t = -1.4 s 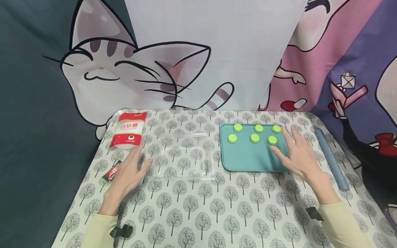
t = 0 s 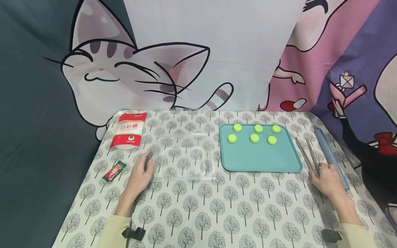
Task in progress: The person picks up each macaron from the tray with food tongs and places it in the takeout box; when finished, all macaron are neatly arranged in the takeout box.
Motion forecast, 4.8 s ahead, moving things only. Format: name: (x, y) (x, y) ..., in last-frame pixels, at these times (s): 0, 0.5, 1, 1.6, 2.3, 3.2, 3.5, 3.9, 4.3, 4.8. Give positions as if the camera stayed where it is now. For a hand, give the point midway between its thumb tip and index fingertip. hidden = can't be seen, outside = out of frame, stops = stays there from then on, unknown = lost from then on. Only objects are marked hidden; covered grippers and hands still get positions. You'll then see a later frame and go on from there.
metal food tongs: (311, 160) (315, 157) (304, 154) (288, 156) (289, 152) (254, 143) (235, 143) (209, 146) (193, 148) (191, 150)
green macaron: (272, 140) (272, 140) (272, 140) (272, 140) (271, 134) (231, 126) (211, 130) (186, 139) (172, 146) (171, 148)
right hand: (319, 168) (324, 166) (313, 164) (299, 164) (298, 161) (263, 150) (243, 150) (216, 151) (200, 151) (197, 153)

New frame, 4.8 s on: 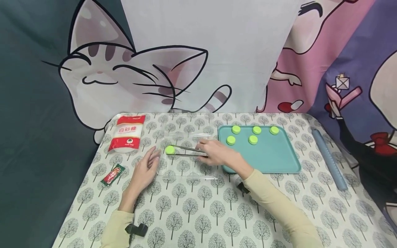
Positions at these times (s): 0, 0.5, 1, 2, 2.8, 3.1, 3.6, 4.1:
metal food tongs: (190, 152) (202, 144) (228, 142) (250, 151) (251, 143) (241, 141) (215, 145) (208, 153)
green macaron: (231, 140) (231, 140) (231, 140) (231, 140) (229, 129) (217, 127) (192, 137) (187, 148)
right hand: (196, 155) (211, 150) (235, 148) (258, 157) (258, 149) (248, 147) (222, 150) (215, 157)

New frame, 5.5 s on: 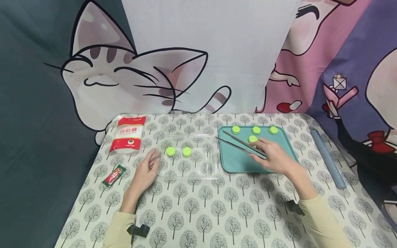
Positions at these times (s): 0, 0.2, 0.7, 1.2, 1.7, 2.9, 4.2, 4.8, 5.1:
metal food tongs: (243, 146) (252, 145) (268, 147) (273, 151) (274, 149) (229, 151) (234, 146) (267, 140) (279, 139)
green macaron: (252, 139) (252, 139) (252, 139) (252, 139) (253, 136) (206, 144) (203, 150) stops
right hand: (250, 151) (259, 151) (275, 154) (280, 158) (281, 156) (236, 156) (242, 152) (274, 147) (285, 146)

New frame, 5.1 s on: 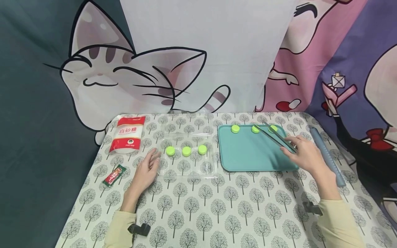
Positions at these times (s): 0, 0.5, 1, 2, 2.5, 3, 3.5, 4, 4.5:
metal food tongs: (278, 138) (286, 142) (285, 142) (270, 130) (242, 134) (209, 150) (193, 164) (189, 167) (199, 162)
green macaron: (274, 128) (274, 128) (273, 129) (251, 112) (221, 118) (186, 140) (171, 161) (168, 166) (169, 167)
right hand: (284, 145) (292, 146) (291, 148) (275, 136) (248, 140) (216, 155) (200, 168) (196, 171) (207, 165)

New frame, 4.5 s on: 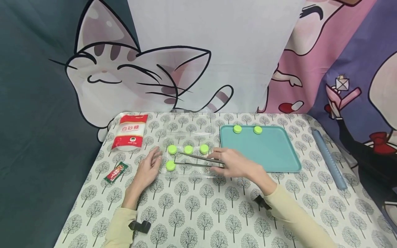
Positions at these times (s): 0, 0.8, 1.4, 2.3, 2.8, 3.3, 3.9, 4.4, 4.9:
metal food tongs: (201, 161) (240, 139) (252, 140) (253, 140) (249, 138) (228, 151) (211, 163) (209, 166) (215, 160)
green macaron: (238, 129) (238, 129) (238, 129) (238, 127) (229, 122) (204, 139) (187, 160) (187, 164) (187, 164)
right hand: (209, 165) (245, 145) (257, 145) (259, 146) (254, 145) (234, 156) (217, 168) (216, 170) (223, 165)

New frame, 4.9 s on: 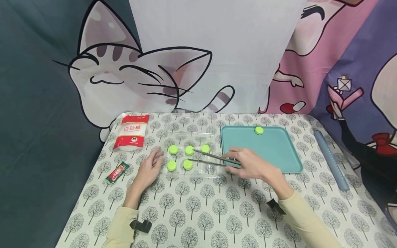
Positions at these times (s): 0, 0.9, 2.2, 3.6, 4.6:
metal food tongs: (216, 160) (252, 145) (273, 143) (252, 145) (227, 163)
green macaron: (259, 130) (259, 130) (260, 130) (228, 131) (204, 159)
right hand: (224, 165) (259, 152) (279, 149) (259, 153) (235, 167)

